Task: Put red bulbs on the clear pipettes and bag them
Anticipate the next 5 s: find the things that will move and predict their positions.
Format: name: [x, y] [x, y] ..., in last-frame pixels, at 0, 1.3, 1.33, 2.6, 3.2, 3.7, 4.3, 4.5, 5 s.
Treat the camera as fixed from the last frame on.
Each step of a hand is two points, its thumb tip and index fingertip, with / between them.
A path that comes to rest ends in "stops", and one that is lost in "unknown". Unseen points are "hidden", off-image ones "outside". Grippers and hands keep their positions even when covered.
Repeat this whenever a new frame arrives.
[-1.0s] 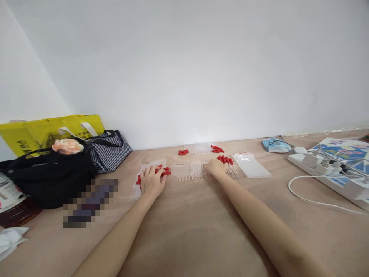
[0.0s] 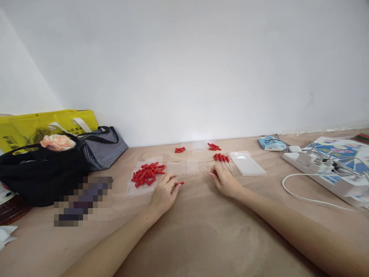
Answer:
red rubber bulb: [181, 183] [190, 184] [190, 185] [190, 195] [215, 154] [225, 158] hidden hidden hidden
clear glass pipette: [208, 172] [199, 183] [200, 184] [199, 193] [222, 161] [230, 166] hidden hidden hidden
left hand: [178, 183]/[179, 186] [192, 188]/[195, 185] [192, 188]/[195, 186] [195, 195]/[195, 200] [180, 190]/[181, 185] [180, 192]/[182, 191] [170, 183]/[172, 182] [162, 176]/[165, 175] [170, 179]/[172, 179]
right hand: [212, 174]/[211, 175] [204, 187]/[200, 187] [203, 187]/[199, 187] [201, 193]/[198, 196] [223, 165]/[219, 162] [226, 164]/[226, 163] [212, 167]/[214, 165] [214, 167]/[213, 165] [213, 163]/[215, 165]

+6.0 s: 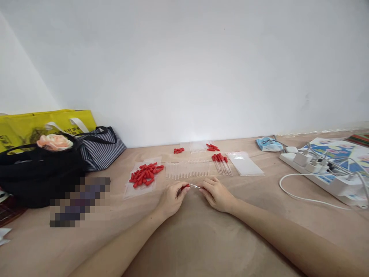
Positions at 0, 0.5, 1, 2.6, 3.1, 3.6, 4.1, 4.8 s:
red rubber bulb: [186, 185] [188, 194] [188, 197] [226, 152] [229, 160] [230, 161] [229, 160] hidden
clear glass pipette: [196, 186] [198, 192] [197, 195] [232, 157] [234, 166] [234, 167] [233, 167] hidden
left hand: [189, 188]/[191, 189] [192, 195]/[192, 198] [193, 197]/[192, 200] [183, 192]/[186, 188] [183, 193]/[186, 191] [183, 193]/[186, 191] [183, 193]/[186, 191] [152, 182]/[149, 182]
right hand: [202, 191]/[196, 189] [205, 192]/[198, 193] [203, 194]/[198, 197] [231, 158]/[229, 160] [229, 165]/[227, 164] [227, 164]/[228, 164] [224, 162]/[225, 162] [210, 167]/[211, 166]

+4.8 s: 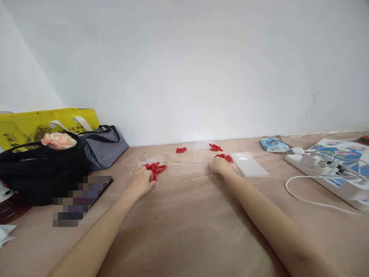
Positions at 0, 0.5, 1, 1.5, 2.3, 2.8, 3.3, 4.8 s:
red rubber bulb: hidden [181, 183] [189, 185] [190, 187] [193, 192] [193, 195] [190, 191] [215, 158]
clear glass pipette: [212, 168] [213, 167] [201, 184] [200, 187] [201, 192] [201, 194] [202, 190] [218, 167]
left hand: [155, 181]/[151, 181] [180, 184]/[180, 185] [191, 187]/[194, 188] [193, 189]/[195, 190] [195, 193]/[195, 197] [197, 197]/[196, 202] [195, 194]/[195, 195] [188, 192]/[190, 191]
right hand: [213, 167]/[214, 165] [212, 166]/[213, 168] [206, 187]/[202, 187] [207, 190]/[201, 189] [209, 192]/[201, 193] [205, 194]/[201, 197] [209, 191]/[202, 190] [217, 167]/[215, 166]

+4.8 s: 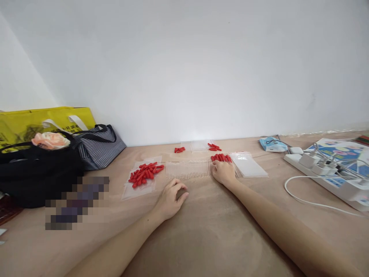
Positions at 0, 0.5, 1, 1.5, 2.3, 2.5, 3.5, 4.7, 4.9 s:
red rubber bulb: hidden hidden hidden [171, 174] [185, 188] [185, 187] [186, 196] [217, 158] [216, 158]
clear glass pipette: hidden [209, 168] [200, 170] [199, 178] [197, 186] [196, 186] [196, 194] [219, 166] [219, 166]
left hand: [186, 193]/[188, 192] [163, 178]/[161, 177] [161, 170]/[160, 168] [171, 175]/[171, 175] [186, 191]/[188, 189] [186, 189]/[188, 189] [190, 196]/[190, 199] [184, 191]/[185, 188] [183, 191]/[185, 189]
right hand: [216, 167]/[214, 167] [213, 168]/[213, 168] [209, 173]/[209, 173] [209, 183]/[200, 179] [203, 187]/[199, 187] [203, 189]/[198, 188] [201, 194]/[199, 197] [218, 164]/[217, 160] [218, 164]/[218, 161]

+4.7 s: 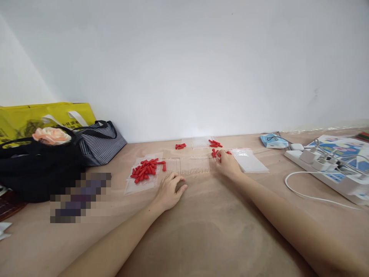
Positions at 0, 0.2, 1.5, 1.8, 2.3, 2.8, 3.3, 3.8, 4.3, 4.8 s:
red rubber bulb: [164, 167] [164, 167] [162, 167] [176, 172] [186, 184] [190, 182] [189, 187] [190, 190] [192, 192] [185, 187]
clear glass pipette: hidden hidden [207, 165] [212, 161] [205, 176] [201, 182] [200, 186] [200, 189] [201, 192] [198, 186]
left hand: [185, 186]/[186, 183] [185, 186]/[186, 184] [162, 169]/[162, 167] [174, 177]/[178, 168] [186, 185]/[189, 186] [190, 184]/[193, 186] [192, 186]/[194, 187] [194, 191]/[194, 196] [196, 194]/[196, 199] [191, 189]/[192, 189]
right hand: [219, 160]/[218, 156] [219, 160]/[219, 158] [210, 162]/[212, 163] [212, 158]/[213, 161] [211, 180]/[203, 178] [206, 185]/[201, 186] [205, 189]/[200, 188] [205, 190]/[202, 193] [202, 193]/[200, 197] [201, 189]/[199, 191]

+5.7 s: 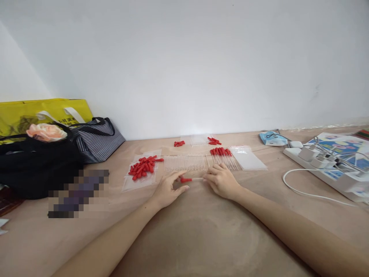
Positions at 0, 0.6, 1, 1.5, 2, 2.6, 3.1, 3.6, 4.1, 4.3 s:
red rubber bulb: [186, 180] [210, 154] stops
clear glass pipette: [199, 178] [213, 162] hidden hidden hidden [213, 163] stops
red rubber bulb: hidden hidden hidden hidden [179, 177] [181, 178] [187, 179] [186, 184] [188, 189] [188, 190]
clear glass pipette: hidden hidden hidden [206, 165] [210, 165] [207, 169] [198, 179] [196, 184] [197, 188] [196, 189]
left hand: [187, 186]/[187, 175] [183, 184]/[183, 180] [166, 169]/[164, 168] [148, 164]/[145, 168] [180, 179]/[179, 180] [182, 180]/[184, 180] [187, 183]/[191, 182] [189, 185]/[190, 187] [191, 190]/[191, 193] [191, 192]/[192, 194]
right hand: [206, 178]/[205, 179] [213, 161]/[212, 160] [209, 162]/[211, 164] [208, 163]/[211, 168] [210, 169]/[216, 174] [211, 171]/[211, 173] [204, 182]/[200, 183] [202, 188]/[198, 188] [202, 189]/[199, 191] [200, 189]/[197, 192]

